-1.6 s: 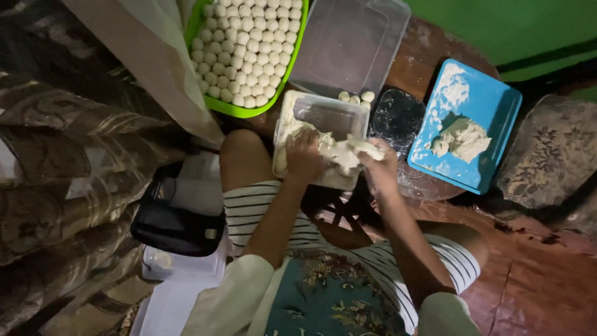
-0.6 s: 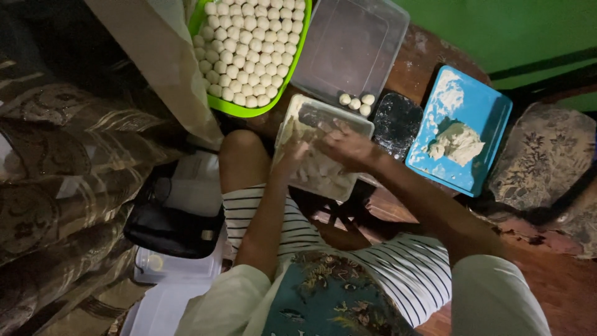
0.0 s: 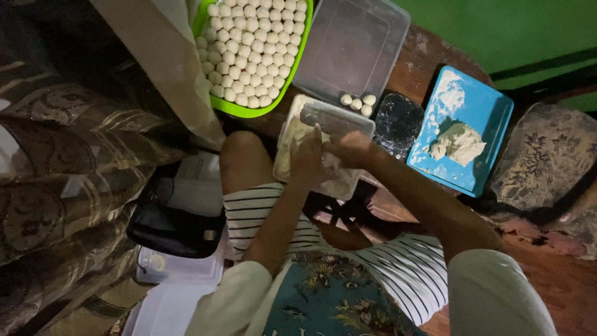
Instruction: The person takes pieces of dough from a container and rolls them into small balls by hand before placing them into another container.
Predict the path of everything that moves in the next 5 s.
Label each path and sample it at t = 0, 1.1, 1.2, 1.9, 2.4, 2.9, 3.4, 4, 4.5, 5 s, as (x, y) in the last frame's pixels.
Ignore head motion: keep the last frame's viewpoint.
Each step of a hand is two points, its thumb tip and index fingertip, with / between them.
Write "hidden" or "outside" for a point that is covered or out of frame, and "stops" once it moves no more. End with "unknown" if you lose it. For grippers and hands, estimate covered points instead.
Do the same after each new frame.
large chunk of dough: hidden (348, 170) (350, 171) (341, 153) (343, 147) (334, 155) (343, 164) (347, 170) (349, 180) (351, 177)
left hand: (339, 173)/(317, 126) (324, 150)/(319, 130) (326, 150)/(321, 130) (339, 163)/(319, 131) (333, 169)/(320, 135) (342, 172)/(323, 132) (328, 162)/(319, 134) (335, 168)/(321, 133) (325, 156)/(318, 134) (326, 162)/(318, 135)
right hand: (342, 170)/(328, 149) (351, 182)/(352, 170) (354, 176)/(357, 167) (336, 169)/(348, 147) (354, 167)/(332, 139) (341, 162)/(337, 150) (346, 188)/(349, 170) (353, 195)/(364, 182) (358, 186)/(350, 190) (359, 176)/(349, 178)

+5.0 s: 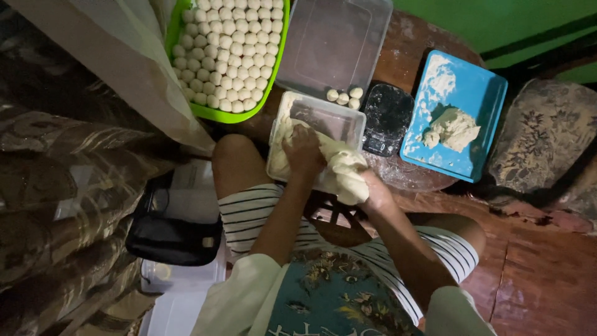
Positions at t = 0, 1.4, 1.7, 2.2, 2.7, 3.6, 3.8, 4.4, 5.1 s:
large chunk of dough: (347, 171) (342, 149) (338, 142) (356, 130) (345, 137) (339, 145) (337, 141) (324, 140) (337, 136)
left hand: (320, 158)/(310, 131) (333, 164)/(309, 130) (327, 160)/(309, 131) (336, 162)/(310, 129) (320, 143)/(300, 120) (342, 142)/(332, 144) (330, 127)/(329, 140) (316, 158)/(313, 136) (338, 151)/(319, 122)
right hand: (354, 170)/(344, 172) (346, 144)/(337, 132) (345, 140)/(337, 126) (389, 156)/(394, 153) (344, 162)/(360, 154) (350, 182)/(353, 160) (378, 184)/(381, 172) (324, 150)/(330, 137) (348, 156)/(353, 158)

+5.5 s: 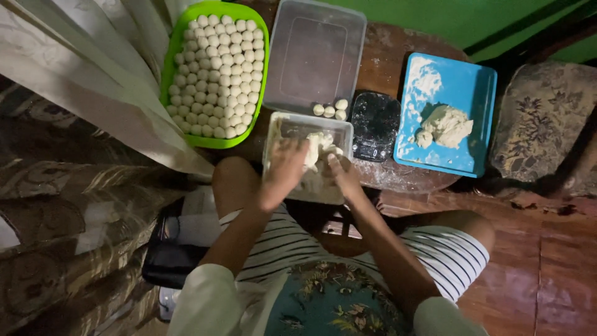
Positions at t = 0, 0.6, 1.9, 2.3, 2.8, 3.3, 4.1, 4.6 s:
large chunk of dough: (319, 151) (322, 158) (333, 154) (330, 154) (335, 170) (346, 179) (353, 175) (354, 157)
left hand: (310, 165)/(309, 147) (304, 172)/(299, 139) (328, 158)/(312, 155) (326, 159)/(313, 136) (330, 147)/(310, 142) (311, 135)/(310, 138) (308, 138)/(306, 137) (323, 150)/(325, 121)
right hand: (326, 156)/(328, 159) (327, 155)/(327, 161) (323, 165)/(343, 147) (318, 169)/(336, 154) (335, 168)/(339, 162) (359, 181)/(352, 176) (362, 168)/(356, 172) (365, 148)/(356, 150)

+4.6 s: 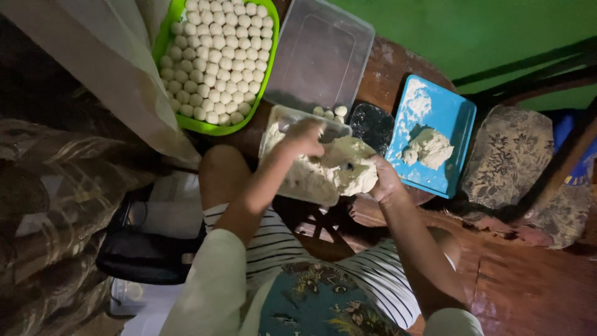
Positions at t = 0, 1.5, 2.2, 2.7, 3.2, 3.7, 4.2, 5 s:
clear plastic dough tub: (304, 155) (298, 150) (297, 150) (293, 151) (291, 147) stops
large chunk of dough: (353, 166) (316, 146) (336, 168) (355, 157) (458, 116) (449, 139) stops
left hand: (323, 155)/(327, 127) (310, 150)/(314, 137) (317, 143)/(313, 140) (299, 129)/(298, 134) (314, 134)/(297, 123) (318, 134)/(300, 129) (316, 141)/(309, 118) (314, 134)/(298, 119)
right hand: (365, 160)/(355, 159) (316, 167)/(327, 152) (338, 176)/(339, 166) (350, 160)/(352, 146) (447, 126)/(453, 108) (446, 141)/(460, 143) (435, 137)/(482, 140) (433, 131)/(453, 129)

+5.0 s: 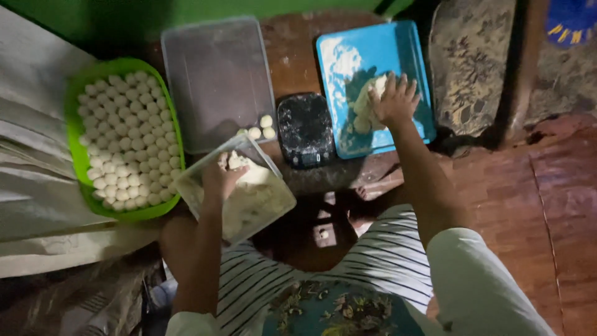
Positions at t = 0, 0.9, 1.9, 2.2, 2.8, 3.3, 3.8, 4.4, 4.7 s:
clear plastic dough tub: (236, 189) (238, 188) (241, 185) (232, 195) (430, 192) (460, 193) (428, 207) (421, 207) (422, 213)
large chunk of dough: (379, 96) (387, 122) stops
left hand: (248, 167)/(230, 160) (201, 168)/(217, 157) (199, 203)/(190, 200) (174, 205)/(179, 214) (393, 173)/(379, 141) (446, 188)/(449, 167) (470, 191)/(475, 173) (474, 196)/(479, 180) (476, 204)/(483, 191)
right hand: (370, 91)/(394, 74) (333, 134)/(338, 126) (279, 188)/(283, 182) (280, 202)/(280, 194) (472, 240)/(469, 234) (471, 222)/(466, 224) (437, 202)/(444, 201) (429, 232)/(434, 226) (400, 206)/(398, 193)

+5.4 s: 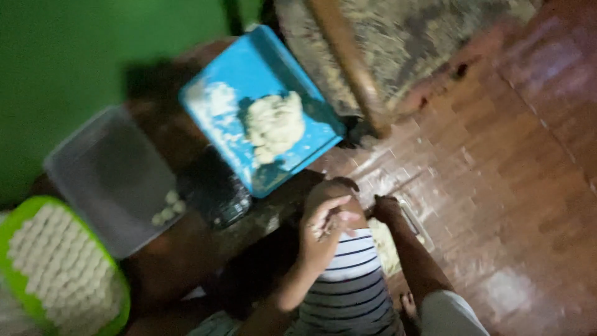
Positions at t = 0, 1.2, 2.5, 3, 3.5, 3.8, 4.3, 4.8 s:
large chunk of dough: (275, 124) (246, 133) (210, 145) stops
left hand: (343, 215)/(344, 195) (208, 277)/(209, 265) (215, 273)/(214, 260) (205, 283)/(205, 270) (218, 277)/(214, 264) (220, 274)/(217, 263) (224, 272)/(223, 260) (226, 271)/(226, 259)
right hand: (372, 204)/(375, 193) (261, 125)/(253, 104) (164, 122)/(171, 95) (198, 122)/(194, 96) (244, 144)/(237, 119) (250, 149)/(238, 110) (234, 150)/(243, 117) (270, 155)/(275, 127)

